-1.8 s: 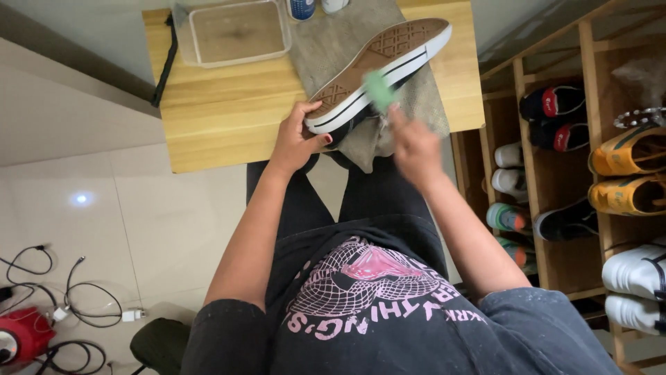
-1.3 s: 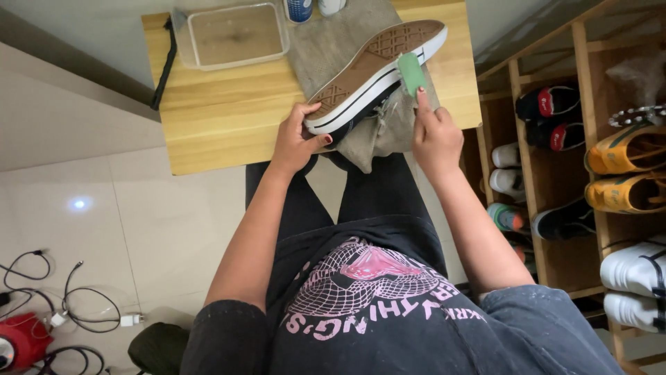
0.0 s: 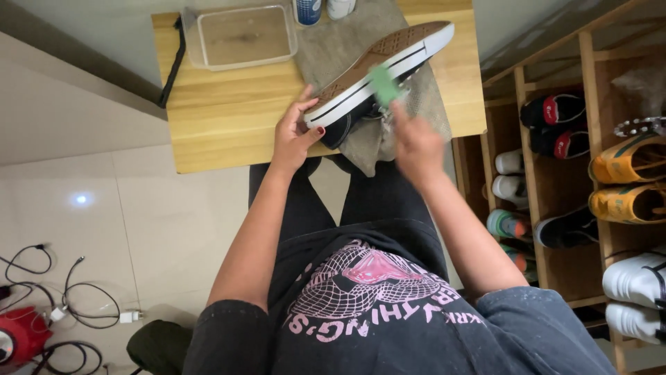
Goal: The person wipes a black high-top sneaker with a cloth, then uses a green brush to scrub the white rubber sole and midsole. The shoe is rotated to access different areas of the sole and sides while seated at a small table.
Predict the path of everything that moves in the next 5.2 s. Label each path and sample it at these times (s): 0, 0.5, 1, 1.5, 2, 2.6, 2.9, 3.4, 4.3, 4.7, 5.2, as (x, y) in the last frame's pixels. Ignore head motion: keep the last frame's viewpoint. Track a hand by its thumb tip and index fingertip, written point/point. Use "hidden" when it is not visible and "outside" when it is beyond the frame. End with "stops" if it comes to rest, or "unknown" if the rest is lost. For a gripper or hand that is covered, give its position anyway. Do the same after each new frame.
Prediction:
green scrub brush: (385, 87) (429, 61) (394, 79) (384, 83) (362, 103) (346, 113) (341, 116) (326, 124) (380, 89) (363, 111) (378, 83)
left hand: (326, 127)/(316, 98) (329, 129)/(317, 100) (325, 127)/(314, 99) (326, 125)/(313, 97) (331, 132)/(318, 100) (335, 138)/(322, 101) stops
right hand: (396, 123)/(391, 105) (433, 100)/(431, 79) (404, 114)/(400, 95) (400, 117)/(389, 99) (382, 137)/(373, 118) (368, 143)/(356, 128) (362, 146)/(352, 132) (355, 147)/(344, 135) (396, 124)/(388, 106) (383, 143)/(374, 128) (396, 117)/(388, 108)

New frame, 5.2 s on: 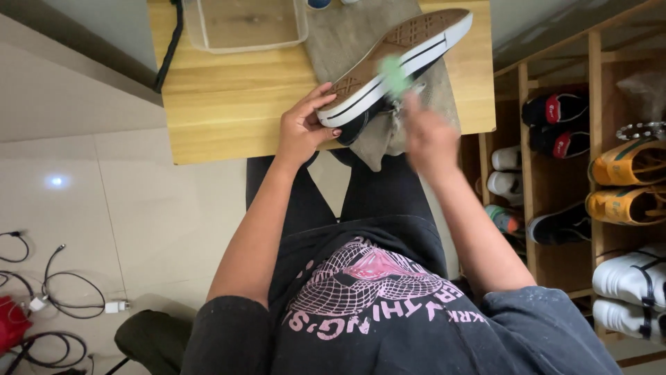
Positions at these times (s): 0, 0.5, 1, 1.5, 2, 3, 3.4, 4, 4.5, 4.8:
green scrub brush: (394, 77) (421, 65) (398, 81) (443, 57) (418, 70) (372, 98) (351, 123) (350, 118) (348, 121) (354, 134)
right hand: (411, 114)/(403, 104) (434, 106)/(425, 85) (410, 114)/(406, 96) (447, 99)/(444, 77) (428, 108)/(422, 88) (386, 135)/(380, 117) (375, 149)/(362, 136) (370, 147)/(363, 136) (378, 150)/(356, 133) (384, 163)/(363, 148)

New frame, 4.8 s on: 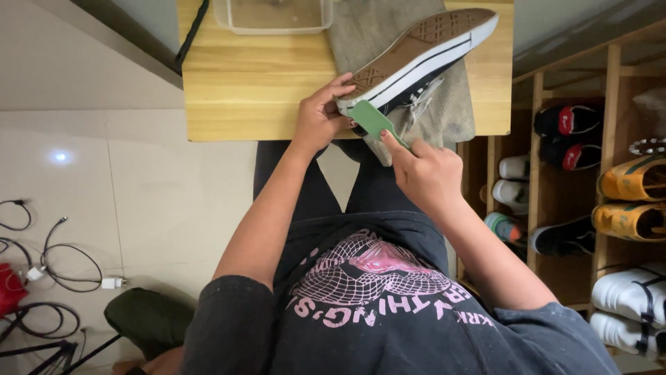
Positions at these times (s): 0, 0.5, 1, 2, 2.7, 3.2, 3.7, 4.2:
black canvas sneaker with white sole: (414, 67) (415, 65) (414, 64) (416, 66) (413, 69) (406, 71) (413, 91) (413, 90)
green scrub brush: (374, 121) (395, 104) (393, 98) (437, 61) (392, 76) (374, 72) (448, 77) (413, 90)
left hand: (360, 122)/(354, 86) (361, 122)/(353, 84) (360, 120)/(352, 84) (359, 122)/(352, 85) (376, 141)/(349, 73) (358, 132)/(333, 82) (353, 143)/(350, 104) (357, 145)/(349, 103)
right hand: (401, 153)/(382, 136) (418, 136)/(404, 122) (407, 139)/(400, 126) (443, 99)/(437, 83) (399, 117)/(399, 93) (390, 114)/(387, 89) (455, 120)/(447, 99) (419, 129)/(416, 110)

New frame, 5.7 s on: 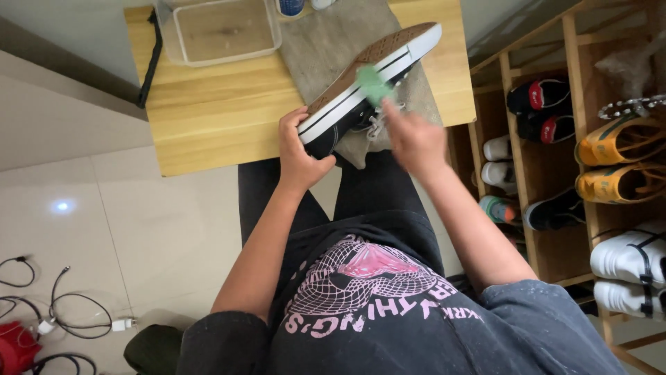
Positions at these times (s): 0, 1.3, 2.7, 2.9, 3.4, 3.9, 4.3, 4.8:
green scrub brush: (375, 86) (390, 74) (383, 78) (414, 61) (369, 90) (398, 65) (382, 64) (369, 95)
left hand: (324, 155)/(306, 116) (316, 152)/(292, 113) (321, 156)/(303, 118) (322, 150)/(298, 111) (322, 153)/(309, 117) (324, 152)/(306, 117) (325, 151)/(307, 115) (323, 151)/(303, 112)
right hand: (390, 121)/(382, 106) (402, 111)/(396, 93) (394, 115)/(390, 98) (417, 102)/(417, 82) (387, 127)/(379, 109) (406, 106)/(401, 85) (395, 105)/(385, 83) (385, 129)/(378, 113)

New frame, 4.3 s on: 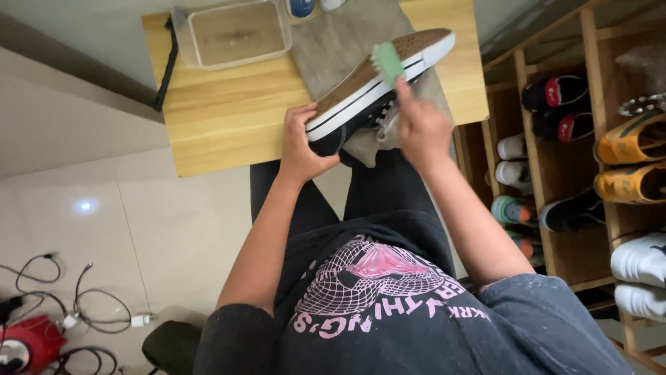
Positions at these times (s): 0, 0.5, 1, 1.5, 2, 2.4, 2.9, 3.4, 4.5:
green scrub brush: (390, 65) (378, 95) (402, 64) (396, 83) (394, 79) (378, 86) (403, 66) (429, 46) (400, 74)
right hand: (403, 105)/(394, 83) (394, 129)/(387, 113) (413, 104)/(405, 82) (413, 118)/(403, 103) (403, 117)/(398, 105) (396, 121)/(386, 104) (412, 107)/(406, 87) (436, 90)/(429, 70) (414, 108)/(406, 95)

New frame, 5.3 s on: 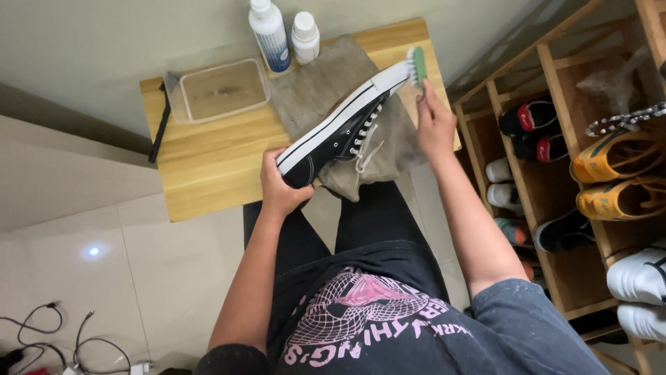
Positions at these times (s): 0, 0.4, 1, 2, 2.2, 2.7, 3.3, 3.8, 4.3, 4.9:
green scrub brush: (418, 69) (382, 85) (387, 84) (393, 95) (391, 95) (405, 80) (399, 72) (415, 72) (368, 92) (230, 68)
right hand: (419, 100)/(420, 79) (392, 118)/(388, 101) (394, 122)/(389, 105) (398, 130)/(397, 114) (399, 128)/(396, 111) (408, 120)/(405, 101) (409, 109)/(402, 89) (420, 100)/(420, 83) (385, 125)/(376, 113) (256, 76)/(253, 74)

